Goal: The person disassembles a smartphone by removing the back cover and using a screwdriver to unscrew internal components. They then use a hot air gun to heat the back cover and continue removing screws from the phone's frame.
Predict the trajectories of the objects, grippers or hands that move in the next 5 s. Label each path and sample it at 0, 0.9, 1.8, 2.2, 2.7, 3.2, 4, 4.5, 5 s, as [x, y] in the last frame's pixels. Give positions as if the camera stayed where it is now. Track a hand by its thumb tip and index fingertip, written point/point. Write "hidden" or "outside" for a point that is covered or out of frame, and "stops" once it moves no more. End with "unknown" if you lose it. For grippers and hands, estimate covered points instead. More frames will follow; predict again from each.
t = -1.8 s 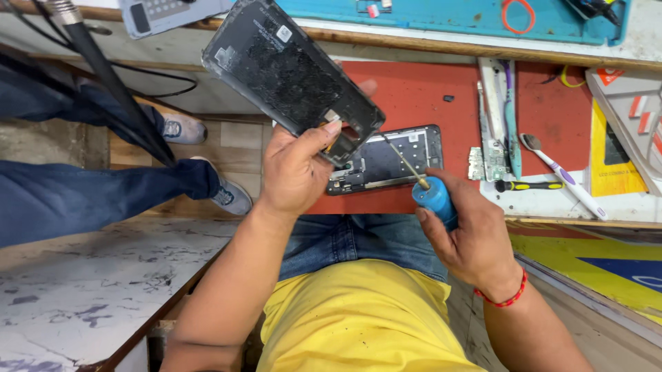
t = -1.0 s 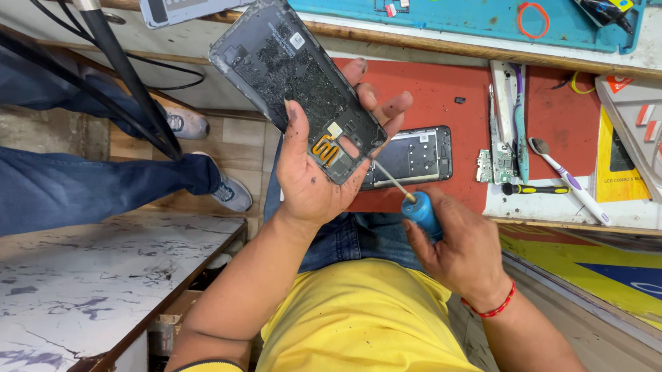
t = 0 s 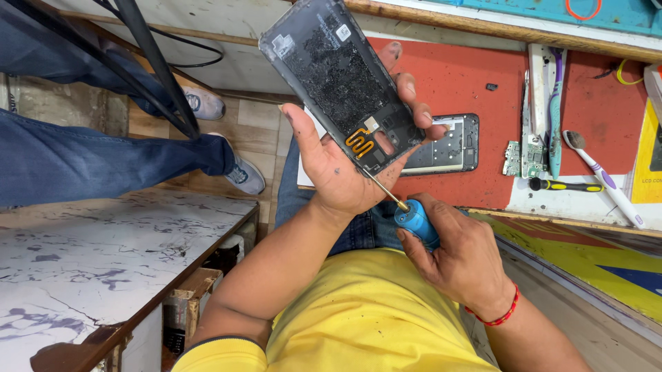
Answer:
black phone back cover: [343, 85] [337, 89] [411, 162] [411, 165] [407, 178] [329, 121] [371, 46] [323, 77] [319, 81]
blue electric rotary tool with metal shaft: [416, 222] [420, 229] [469, 153] [468, 158] [487, 180] [416, 200] [480, 166] [452, 187] [453, 190]
left hand: [275, 109]/[389, 68] [278, 105]/[385, 66] [408, 184]/[417, 124] [409, 188]/[421, 128] [368, 160]/[429, 167] [324, 127]/[358, 75] [335, 8]/[424, 8] [272, 63]/[355, 27] [266, 71]/[349, 33]
right hand: [401, 233]/[410, 201] [408, 242]/[413, 207] [451, 164]/[472, 127] [449, 168]/[468, 135] [485, 201]/[468, 168] [425, 203]/[397, 176] [472, 187]/[483, 143] [435, 197]/[454, 162] [431, 200]/[453, 165]

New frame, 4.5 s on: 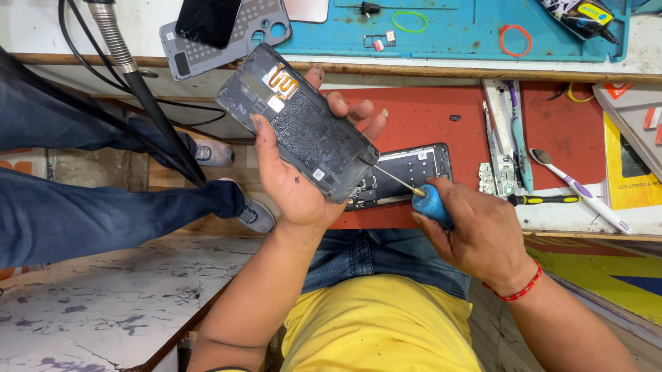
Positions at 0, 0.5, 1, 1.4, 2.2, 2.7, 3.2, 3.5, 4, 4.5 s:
black phone back cover: [297, 123] [294, 127] [304, 122] [303, 130] [319, 138] [323, 138] [326, 139] [328, 139] [349, 150] [339, 143]
blue electric rotary tool with metal shaft: [431, 205] [431, 207] [399, 242] [392, 246] [390, 240] [388, 250] [394, 240] [392, 234] [403, 231] [399, 234]
left hand: [252, 117]/[319, 80] [248, 124]/[314, 86] [246, 127]/[324, 84] [232, 158]/[318, 96] [252, 160]/[334, 105] [257, 158]/[340, 107] [261, 153]/[351, 102] [265, 151]/[357, 111] [294, 139]/[384, 124] [280, 130]/[364, 112]
right hand: [417, 215]/[430, 181] [414, 218]/[429, 184] [389, 258]/[398, 220] [381, 262]/[390, 227] [380, 256]/[385, 221] [379, 265]/[380, 230] [384, 256]/[386, 222] [381, 252]/[382, 217] [394, 248]/[396, 214] [387, 254]/[390, 222]

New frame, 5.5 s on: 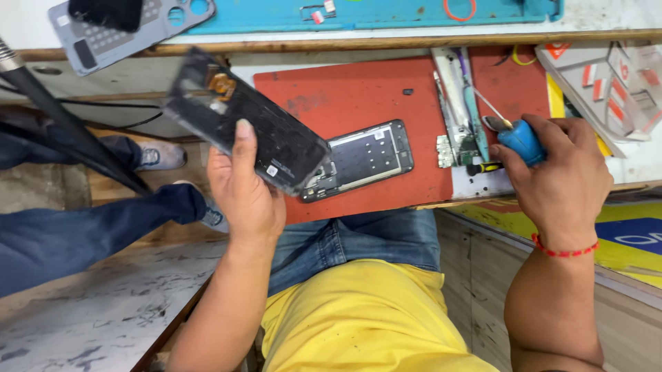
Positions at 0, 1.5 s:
black phone back cover: [248, 122] [311, 94]
blue electric rotary tool with metal shaft: [521, 141] [519, 114]
left hand: [248, 132]/[250, 118] [275, 117]/[247, 94]

